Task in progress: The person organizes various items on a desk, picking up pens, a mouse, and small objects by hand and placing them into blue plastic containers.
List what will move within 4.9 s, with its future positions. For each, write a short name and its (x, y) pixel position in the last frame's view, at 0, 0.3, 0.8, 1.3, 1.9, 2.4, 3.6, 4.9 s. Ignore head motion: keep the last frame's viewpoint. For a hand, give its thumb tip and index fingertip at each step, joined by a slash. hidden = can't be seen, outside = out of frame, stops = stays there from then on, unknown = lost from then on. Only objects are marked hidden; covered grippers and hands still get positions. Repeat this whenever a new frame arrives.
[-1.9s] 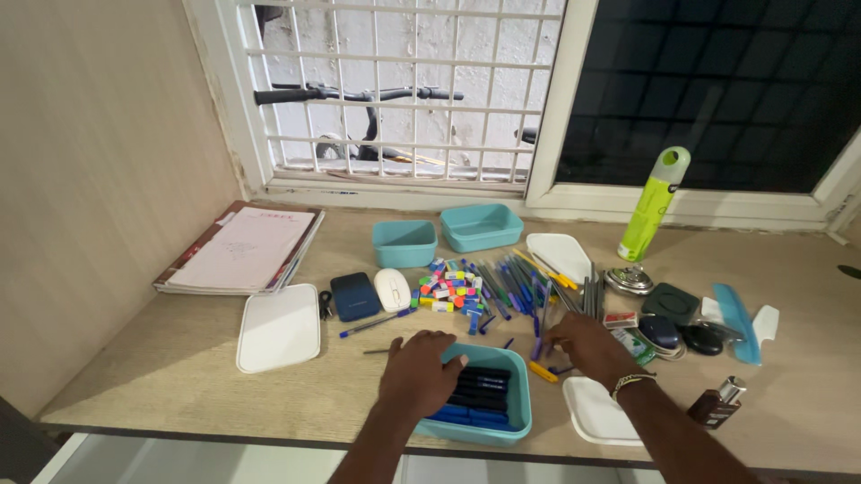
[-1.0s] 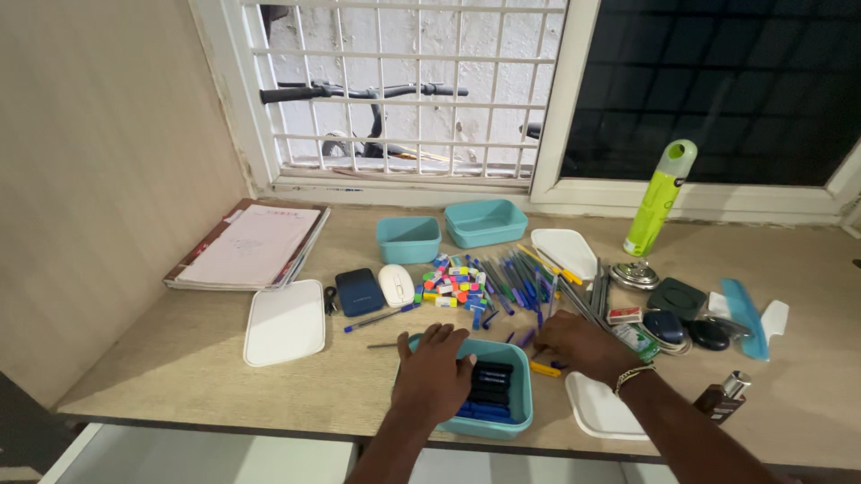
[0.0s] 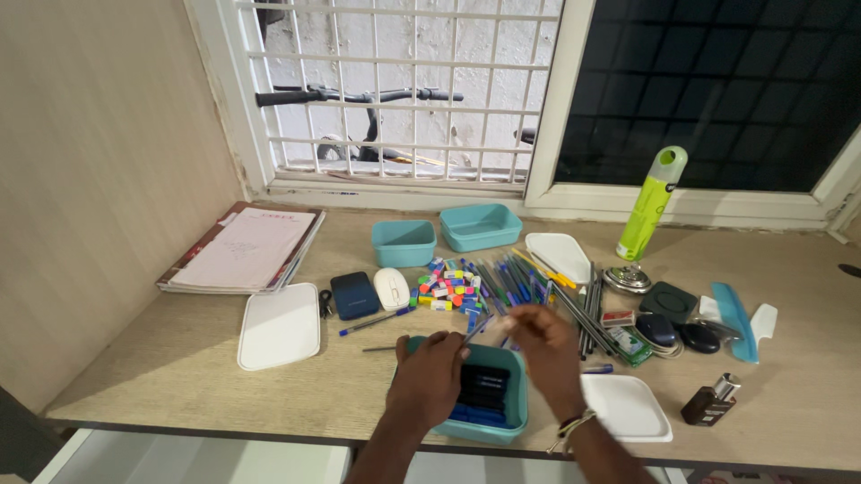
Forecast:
blue-grey pen: (474, 331) (474, 333) (475, 335) (473, 338) (473, 338) (471, 337) (469, 345) (471, 349)
purple pen cap: (522, 341) (522, 341) (522, 341) (522, 341) (522, 341) (518, 344) (491, 330) (489, 343)
right hand: (512, 326)/(510, 315) (575, 328)/(567, 317) (595, 356)/(584, 350) (607, 366)/(591, 351) (579, 352)/(571, 342) (524, 344)/(520, 336) (498, 328)/(505, 311) (498, 338)/(499, 327)

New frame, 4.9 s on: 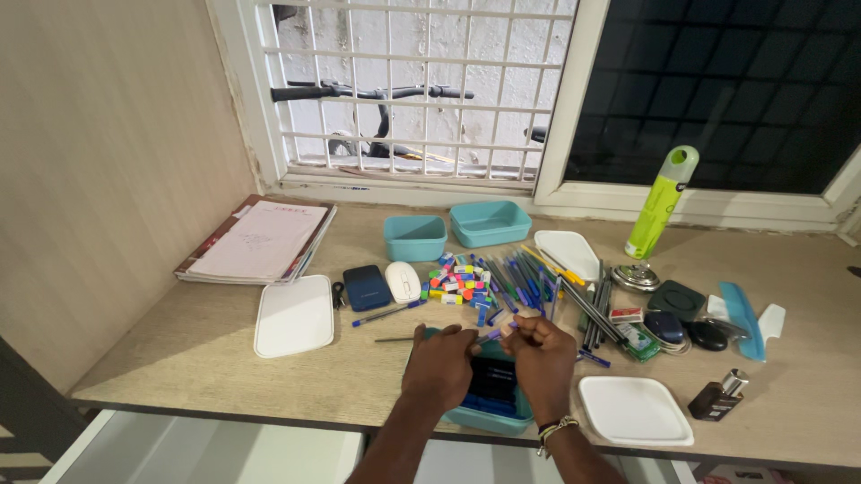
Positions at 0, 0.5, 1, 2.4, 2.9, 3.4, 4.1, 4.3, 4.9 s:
blue-grey pen: (483, 337) (484, 341) (476, 359) (468, 359) stops
purple pen cap: (500, 332) (510, 342) hidden (499, 366) stops
blue ballpoint pen: (389, 313) (389, 313) (389, 313) (415, 288) (477, 332) (473, 332) (476, 336) (477, 342) (473, 351)
clear cap with blue clip: (595, 359) (595, 359) (595, 359) (555, 329) (519, 332) (521, 332) (511, 342) (509, 346) (505, 355)
left hand: (465, 345)/(478, 337) (456, 364)/(478, 337) (460, 335)/(471, 321) (394, 304)/(401, 290) (440, 340)/(462, 329) (440, 348)/(460, 332) (447, 343)/(467, 338) (451, 342)/(466, 341) (453, 347)/(465, 346)
right hand: (508, 328)/(510, 317) (516, 340)/(523, 338) (496, 361)/(501, 355) (556, 339)/(556, 329) (523, 339)/(521, 333) (524, 339)/(524, 329) (502, 344)/(503, 333) (499, 349)/(500, 337) (497, 356)/(498, 344)

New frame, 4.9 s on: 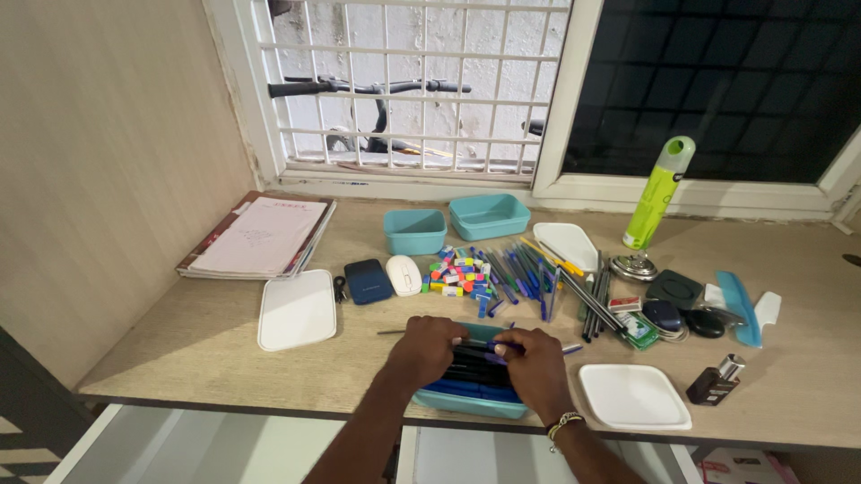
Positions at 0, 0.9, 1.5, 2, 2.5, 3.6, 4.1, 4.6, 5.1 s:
grey pen with yellow stripes: (394, 332) (407, 331) (467, 313) (476, 319) (473, 319) (471, 314) (474, 316) stops
yellow pen cap: (557, 357) (557, 357) (557, 357) (550, 356) (544, 354) (522, 314) (511, 317) (510, 320) (508, 325)
left hand: (452, 340)/(465, 339) (397, 330)/(400, 326) (439, 315)/(449, 310) (456, 318)/(459, 318) (455, 318)/(463, 317) (448, 316)/(459, 309) (454, 312)/(462, 312) (461, 314)/(464, 312) (464, 321)/(467, 317)
right hand: (496, 348)/(498, 336) (501, 353)/(492, 346) (501, 354)/(496, 344) (501, 357)/(500, 350) (561, 350)/(551, 340) (518, 315)/(520, 307) (509, 321)/(509, 309) (507, 323)/(505, 312) (505, 325)/(502, 318)

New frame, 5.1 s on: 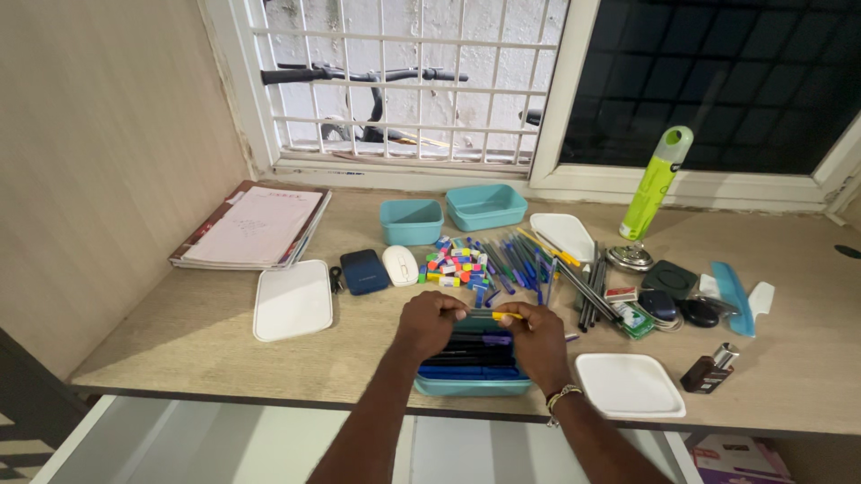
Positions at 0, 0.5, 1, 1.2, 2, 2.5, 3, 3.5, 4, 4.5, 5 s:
clear cap with blue clip: (572, 337) (572, 337) (572, 337) (572, 337) (572, 337) (572, 337) hidden hidden hidden (553, 337) (556, 303)
slim lavender-grey pen: (552, 282) (552, 282) (552, 282) (552, 282) (552, 282) (548, 280) (545, 281) (494, 282) (481, 307) stops
left hand: (462, 312)/(465, 309) (463, 313)/(467, 308) (449, 316)/(459, 307) (455, 320)/(465, 319) (453, 313)/(469, 308) (453, 317)/(466, 308) (452, 316)/(467, 309) (471, 315)/(465, 281) (461, 311)/(468, 301) stops
right hand: (504, 316)/(500, 309) (501, 320)/(500, 310) (499, 330)/(494, 318) (498, 331)/(491, 321) (538, 304)/(532, 294) (557, 299)/(557, 289) (540, 295)/(553, 291) (511, 288)/(508, 278) (528, 290)/(525, 287) (564, 347)/(550, 335) (561, 287)/(554, 282)

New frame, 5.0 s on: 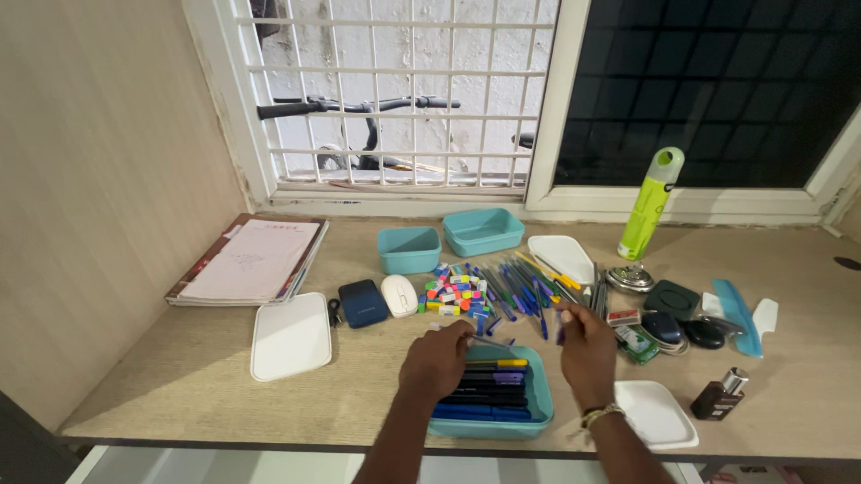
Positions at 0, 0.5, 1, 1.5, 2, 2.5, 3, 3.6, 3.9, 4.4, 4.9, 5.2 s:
clear cap with blue clip: (561, 333) (540, 332) (524, 340) (527, 341) (547, 356) (535, 359) (540, 353) stops
slim lavender-grey pen: (482, 339) (482, 351) (485, 346) (484, 343) (480, 345) (483, 349) (455, 315) (456, 318) stops
left hand: (466, 340)/(471, 333) (469, 350)/(474, 346) (469, 352)/(470, 347) (468, 346)/(468, 347) (466, 348)/(466, 345) (466, 351)/(468, 348) (440, 323)/(444, 316) (441, 331)/(441, 320) (447, 335)/(447, 327) stops
right hand: (565, 314)/(558, 309) (558, 325)/(548, 325) (538, 341)/(532, 332) (540, 345)/(537, 332) (554, 359)/(559, 356) (544, 361)/(555, 356) (547, 360)/(554, 358) (541, 360)/(548, 358) (535, 365)/(538, 359) (517, 324)/(516, 307) (489, 315)/(466, 294) (505, 292)/(474, 279)

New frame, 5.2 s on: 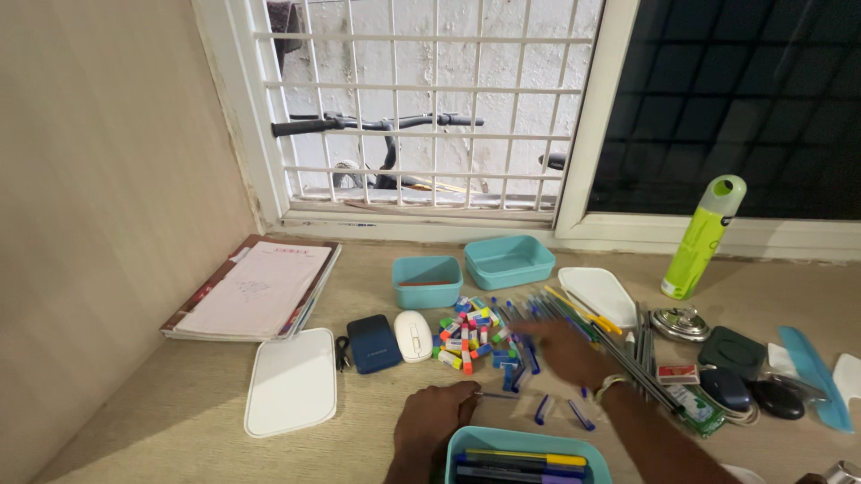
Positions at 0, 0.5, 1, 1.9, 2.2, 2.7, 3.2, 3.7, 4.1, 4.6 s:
purple pen cap: hidden hidden hidden hidden hidden (531, 371) (536, 392) (542, 389) (528, 392) (519, 394)
right hand: (544, 343)/(507, 326) (536, 358)/(541, 356) (531, 334)/(528, 330) (514, 338)/(522, 339) (514, 341)/(528, 336) (544, 376)/(542, 365) (552, 396)/(548, 384) (552, 390)/(550, 379) (544, 396)/(537, 380) (533, 399)/(527, 388)

